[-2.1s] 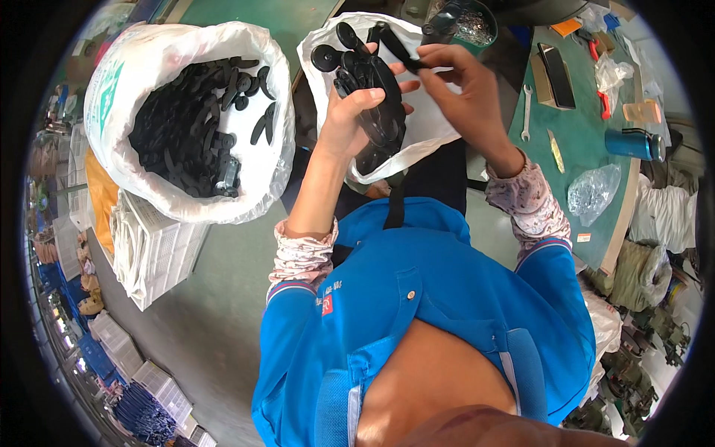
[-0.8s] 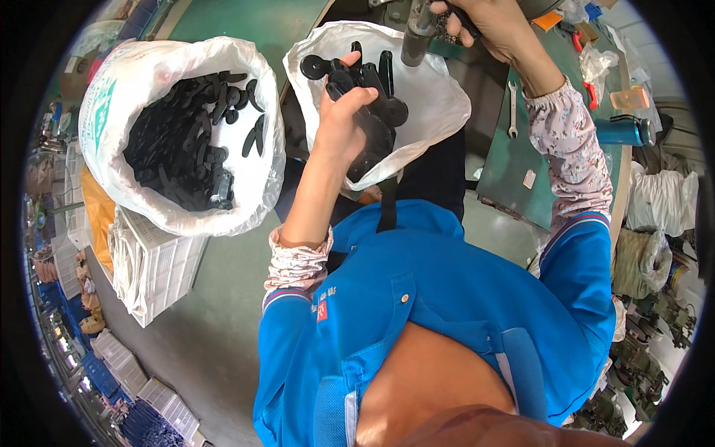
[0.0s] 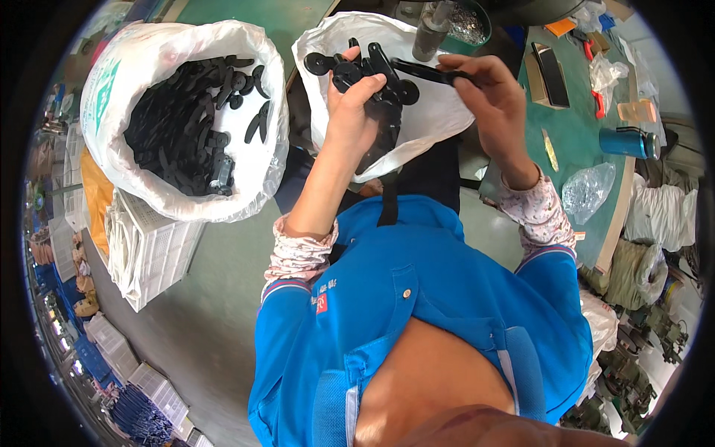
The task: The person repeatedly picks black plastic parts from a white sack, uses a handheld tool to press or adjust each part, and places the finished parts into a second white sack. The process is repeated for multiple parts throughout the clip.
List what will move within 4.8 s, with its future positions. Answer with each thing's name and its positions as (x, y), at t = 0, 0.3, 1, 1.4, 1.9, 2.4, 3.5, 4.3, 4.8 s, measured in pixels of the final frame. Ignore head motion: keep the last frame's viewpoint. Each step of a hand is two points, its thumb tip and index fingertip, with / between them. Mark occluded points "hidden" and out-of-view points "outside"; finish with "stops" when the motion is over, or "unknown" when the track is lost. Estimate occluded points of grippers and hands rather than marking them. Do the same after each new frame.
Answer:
bunch of black plastic parts: (369, 92) (364, 93) (372, 89) (367, 98) (391, 114) (414, 147) (382, 95) (394, 102) (395, 114)
black plastic hinged part: hidden hidden (488, 27) (462, 29) hidden hidden hidden hidden hidden
black plastic hinged part: hidden hidden hidden hidden hidden (425, 88) (421, 93) (470, 29) hidden
left hand: (381, 79)/(362, 51) (374, 76)/(365, 50) (376, 100)/(391, 51) (372, 109)/(394, 59) (388, 122)/(420, 66) (393, 156)/(482, 150) (392, 80)/(387, 61) (409, 82)/(404, 81) (407, 101)/(413, 78)
right hand: (457, 82)/(456, 67) (461, 121)/(434, 101) outside outside (449, 103)/(441, 91) (448, 78)/(401, 66) (430, 105)/(430, 94) (483, 29)/(468, 11) (456, 46)/(438, 31)

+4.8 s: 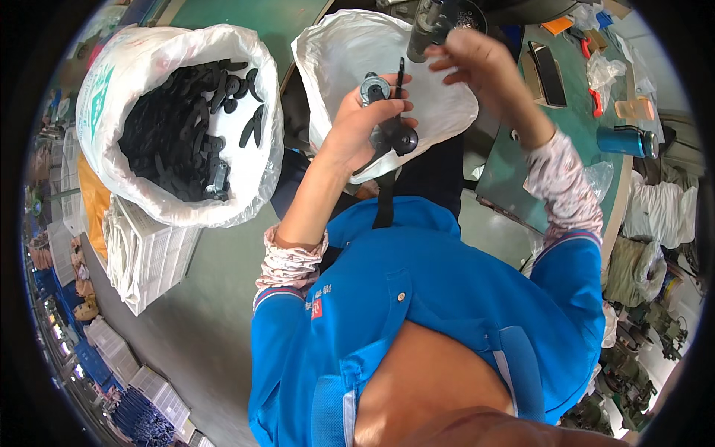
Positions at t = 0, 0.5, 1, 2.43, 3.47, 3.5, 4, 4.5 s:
bunch of black plastic parts: (388, 117) (384, 118) (375, 112) (390, 126) (378, 138) (377, 133) hidden hidden
black plastic hinged part: hidden hidden hidden (437, 47) (471, 15) (465, 16) hidden hidden
black plastic hinged part: hidden hidden hidden hidden hidden hidden (402, 91) (349, 134)
left hand: (399, 104)/(405, 81) (376, 77)/(389, 91) (366, 85)/(381, 82) (414, 93)/(411, 80) (384, 73)/(394, 65) (379, 67)/(390, 59) (378, 110)/(387, 116) (332, 100)/(337, 80)
right hand: (448, 47)/(430, 32) (445, 125)/(424, 100) outside (451, 52)/(436, 29) outside (467, 4)/(448, 1) (426, 101)/(415, 109) (350, 169)/(352, 161)

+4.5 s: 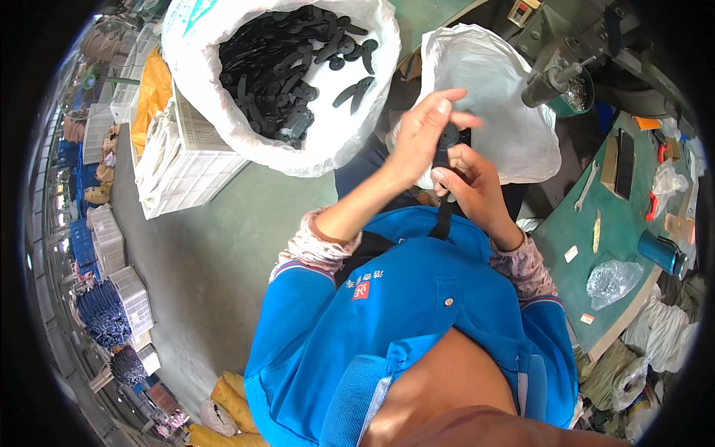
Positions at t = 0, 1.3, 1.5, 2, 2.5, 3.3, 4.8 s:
black plastic hinged part: (449, 143) (481, 171) (476, 173) (482, 177) (487, 179) (476, 172) (459, 74)
bunch of black plastic parts: hidden hidden hidden hidden (292, 50) (290, 68) (430, 175)
left hand: (450, 106)/(457, 89) (299, 23)/(304, 6) (298, 46)/(305, 29) (304, 40)/(288, 18) (301, 57)/(291, 47) (274, 55)/(277, 55) (432, 175)/(462, 149)
right hand: (436, 174)/(440, 167) (466, 193)/(466, 186) (461, 196)/(461, 188) (461, 195)/(463, 178) (469, 195)/(477, 171) (480, 178)/(478, 167) (469, 45)/(449, 40)

